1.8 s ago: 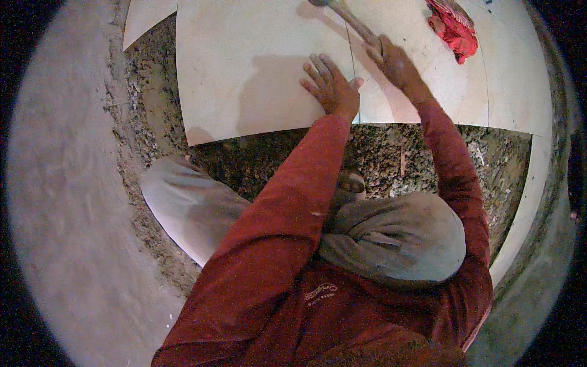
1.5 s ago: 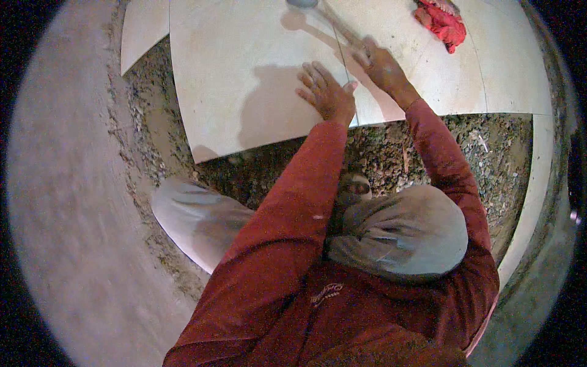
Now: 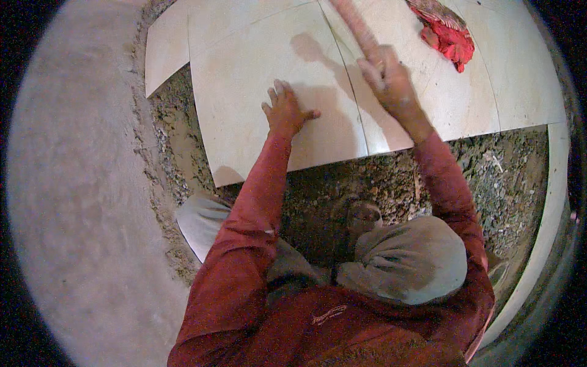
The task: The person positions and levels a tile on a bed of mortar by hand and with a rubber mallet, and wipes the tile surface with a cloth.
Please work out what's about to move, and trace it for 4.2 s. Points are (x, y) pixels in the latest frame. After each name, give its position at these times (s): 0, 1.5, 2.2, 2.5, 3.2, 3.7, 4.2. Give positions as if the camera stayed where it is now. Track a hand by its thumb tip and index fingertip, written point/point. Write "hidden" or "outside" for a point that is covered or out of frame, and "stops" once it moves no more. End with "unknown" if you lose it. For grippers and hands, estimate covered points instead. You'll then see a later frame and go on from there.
rubber mallet with wooden handle: (347, 13) (355, 19) (491, 60) stops
red cloth with striped part: (446, 35) (446, 35) (452, 41) (401, 21) (346, 56) (399, 185) (382, 75)
right hand: (359, 65)/(372, 53) (372, 48)/(382, 41) (440, 42)/(441, 29) outside (343, 63)/(340, 41) (406, 192)/(402, 168) (372, 73)/(374, 46)

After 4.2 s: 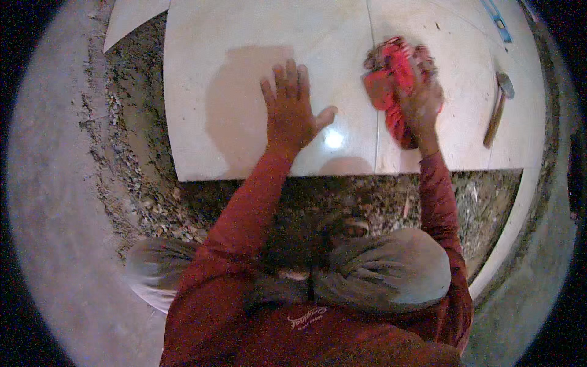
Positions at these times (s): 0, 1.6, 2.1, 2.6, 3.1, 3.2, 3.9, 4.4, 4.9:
red cloth with striped part: (398, 84) (471, 77) (387, 48) (384, 222) (470, 98) (472, 77) stops
left hand: (335, 111)/(303, 68) (331, 115)/(299, 71) (329, 110)/(300, 68) (328, 102)/(303, 66) (371, 176)/(377, 148) (367, 180)/(373, 150) (377, 2)/outside (209, 0)/outside (203, 5)/(175, 4)
right hand: (397, 84)/(412, 58) (475, 61)/(479, 54) (371, 15)/outside (396, 218)/(400, 197) (441, 83)/(459, 76) (423, 80)/(440, 71) (427, 89)/(442, 77) (432, 87)/(444, 75) (432, 86)/(443, 75)

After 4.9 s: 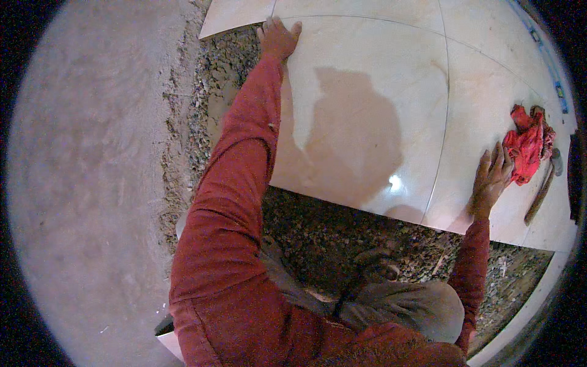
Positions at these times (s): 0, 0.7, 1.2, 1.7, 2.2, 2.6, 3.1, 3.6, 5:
rubber mallet with wooden handle: (547, 183) (547, 183) (557, 185) (530, 93) (308, 24) (289, 22) (301, 35) (299, 43) (412, 91)
left hand: (303, 24)/(277, 15) (366, 110)/(349, 79) (343, 142)/(321, 93) (340, 141)/(317, 94) (340, 142)/(319, 95) (339, 144)/(318, 97) (340, 141)/(319, 94) (342, 140)/(322, 92) (336, 133)/(317, 87)
right hand: (491, 154)/(503, 144) (500, 157)/(511, 148) (546, 199)/(549, 208) (496, 101)/(498, 95) (331, 48)/(338, 34) (326, 50)/(339, 43) (323, 57)/(333, 50) (330, 68)/(339, 56) (405, 113)/(422, 113)

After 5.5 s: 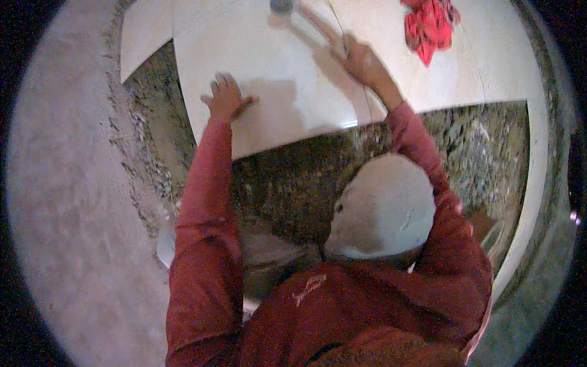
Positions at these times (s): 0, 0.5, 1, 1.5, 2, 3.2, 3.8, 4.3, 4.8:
rubber mallet with wooden handle: (310, 17) (319, 32) (217, 18) outside (477, 48) (472, 50) stops
red cloth with striped part: (429, 25) (429, 25) (429, 25) (429, 25) (429, 25) (207, 26) outside (342, 7) (401, 157)
left hand: (255, 105)/(221, 78) (253, 102)/(221, 77) (267, 106)/(232, 78) (266, 103)/(231, 77) (265, 105)/(232, 79) (270, 109)/(237, 80) (268, 110)/(235, 80) (261, 112)/(231, 81) (262, 102)/(231, 73)
right hand: (326, 53)/(339, 45) (334, 58)/(340, 43) (234, 42)/(239, 25) (403, 9)/(411, 3) (475, 47)/(478, 43) (199, 26)/(201, 16) outside (333, 15)/(333, 2) (407, 163)/(407, 150)

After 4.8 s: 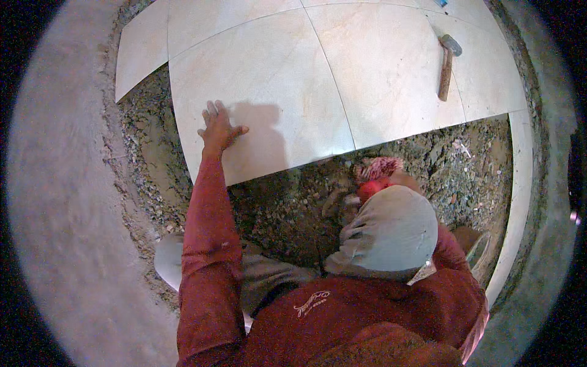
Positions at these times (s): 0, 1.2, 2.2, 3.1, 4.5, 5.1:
red cloth with striped part: (376, 179) (461, 92) (391, 117) (377, 99) hidden hidden
left hand: (244, 130)/(215, 102) (215, 163)/(197, 141) (248, 221)/(224, 190) (260, 238)/(235, 201) (295, 139)/(278, 113) (290, 148)/(276, 117)
right hand: (384, 183)/(384, 171) (427, 89)/(430, 81) (339, 96)/(338, 82) (347, 157)/(358, 136) (267, 93)/(281, 98) (263, 80)/(266, 84)

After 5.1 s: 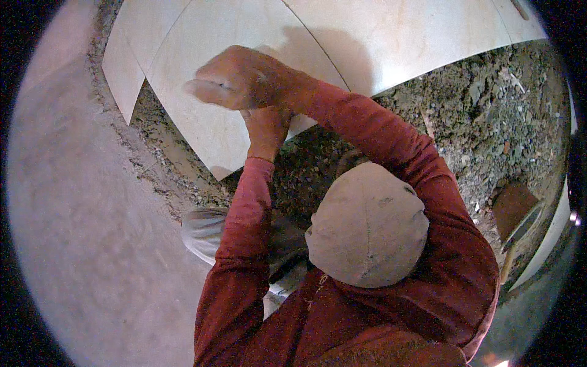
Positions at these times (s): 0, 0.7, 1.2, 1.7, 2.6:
red cloth with striped part: hidden hidden hidden (310, 62) outside
left hand: (297, 113)/(271, 85) (306, 102)/(269, 70) (305, 106)/(269, 74) (305, 103)/(269, 73) (246, 68)/(216, 61)
right hand: (202, 88)/(216, 82) outside outside (345, 77)/(337, 52) outside

